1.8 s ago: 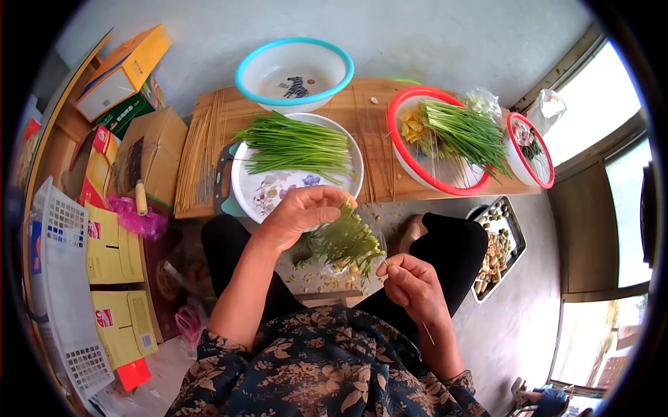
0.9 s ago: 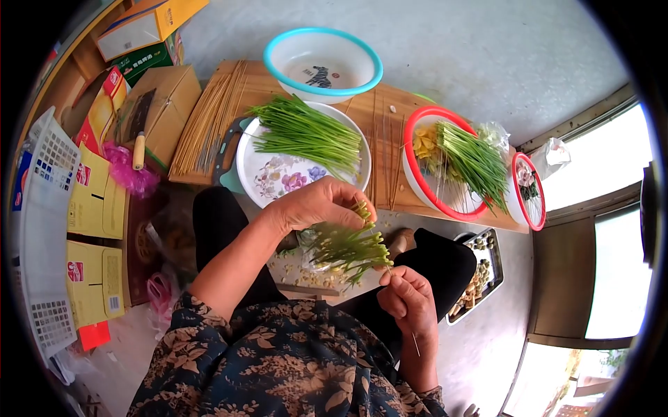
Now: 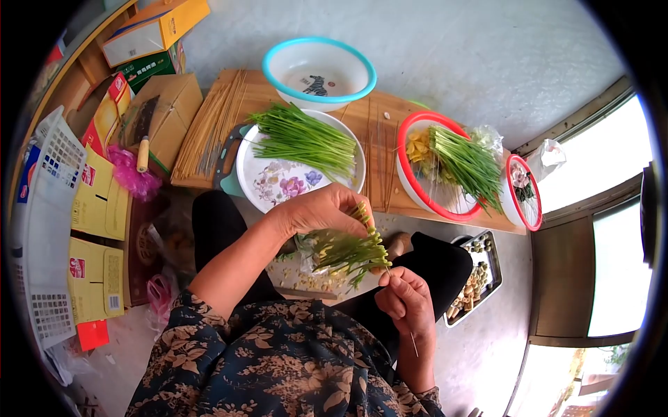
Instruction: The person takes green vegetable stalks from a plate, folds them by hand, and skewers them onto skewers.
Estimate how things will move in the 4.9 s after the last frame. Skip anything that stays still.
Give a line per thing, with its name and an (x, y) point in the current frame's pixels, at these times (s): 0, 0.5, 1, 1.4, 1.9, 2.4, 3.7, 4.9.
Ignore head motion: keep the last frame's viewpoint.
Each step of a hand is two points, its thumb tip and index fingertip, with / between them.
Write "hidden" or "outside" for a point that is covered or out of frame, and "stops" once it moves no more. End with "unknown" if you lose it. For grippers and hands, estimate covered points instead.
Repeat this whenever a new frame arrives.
skewer of green chives: (350, 250) (352, 252) (343, 242) (339, 230) (341, 228) (340, 229) (445, 193) (465, 157)
left hand: (365, 238)/(367, 231) (373, 242)/(378, 239) (356, 227)/(364, 222) (348, 210)/(354, 205) (351, 206)/(358, 202) (350, 209)/(356, 205) (348, 209)/(356, 190) (353, 220)/(357, 210)
right hand: (396, 277)/(384, 284) (407, 290)/(394, 297) (391, 259)/(377, 267) (380, 230)/(366, 237) (380, 222)/(366, 228) (378, 222)/(365, 229) (500, 210)/(490, 207) (442, 153)/(443, 156)

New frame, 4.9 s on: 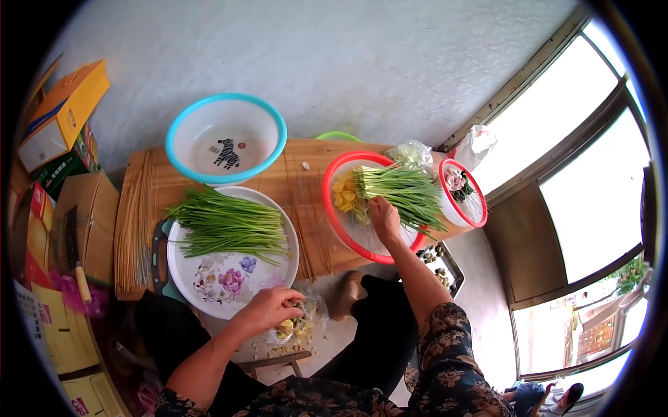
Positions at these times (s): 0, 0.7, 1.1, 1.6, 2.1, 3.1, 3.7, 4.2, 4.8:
thin metal skewer: hidden hidden hidden (315, 227) (290, 300) (278, 266) (254, 272) (244, 282) (246, 281)
left hand: (301, 314)/(302, 299) (261, 267)/(267, 264) (260, 266)/(266, 262) (261, 264)/(266, 261) (284, 280)/(285, 272) (268, 282)/(264, 277) (207, 264)/(204, 254) (215, 269)/(211, 257) (221, 267)/(216, 264)
right hand: (372, 202)/(374, 203) (320, 266)/(324, 266) (322, 255)/(325, 255) (320, 260)/(324, 260) (297, 313)/(299, 315) (312, 273)/(309, 274) (304, 298)/(304, 299) (283, 307)/(284, 307) (283, 310)/(285, 310)

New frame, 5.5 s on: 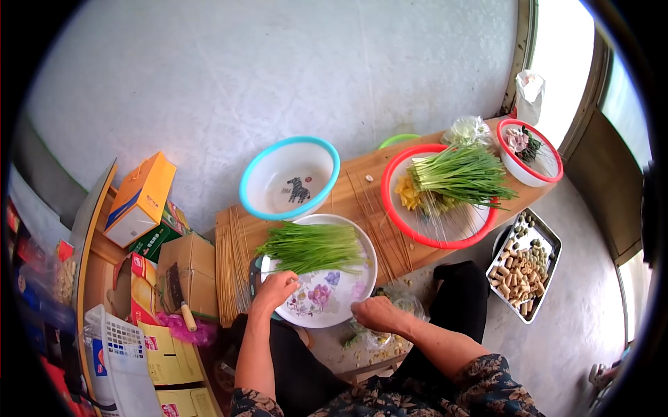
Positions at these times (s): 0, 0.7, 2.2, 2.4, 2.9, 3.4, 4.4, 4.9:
thin metal skewer: (322, 294) (350, 275) (344, 273) stops
small bunch of green chives: hidden (320, 249) (317, 294) (317, 299) (325, 296) stops
left hand: (298, 285)/(295, 279) (337, 255)/(338, 244) (319, 258)/(320, 256) (319, 265)/(320, 264) (327, 266)/(329, 265) stops
right hand: (358, 314)/(361, 313) (383, 289)/(385, 290) (377, 283)/(374, 281) (371, 287)/(366, 285) (360, 288)/(354, 283) stops

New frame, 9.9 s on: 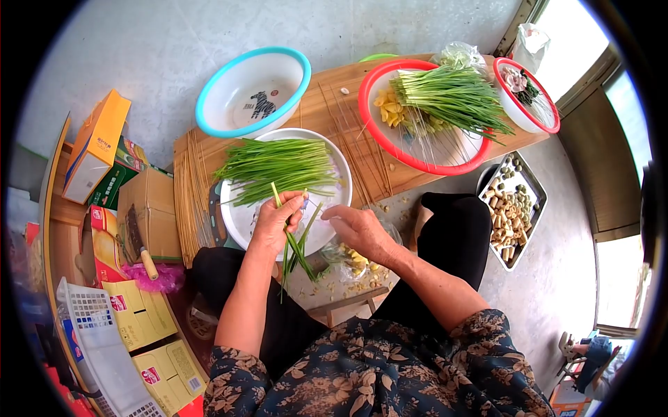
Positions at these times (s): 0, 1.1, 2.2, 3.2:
thin metal skewer: (316, 205) (327, 194) (317, 202) (317, 204)
right hand: (334, 223)/(329, 217) (342, 211)/(338, 208) (334, 220)/(330, 216) (334, 222)/(329, 219)

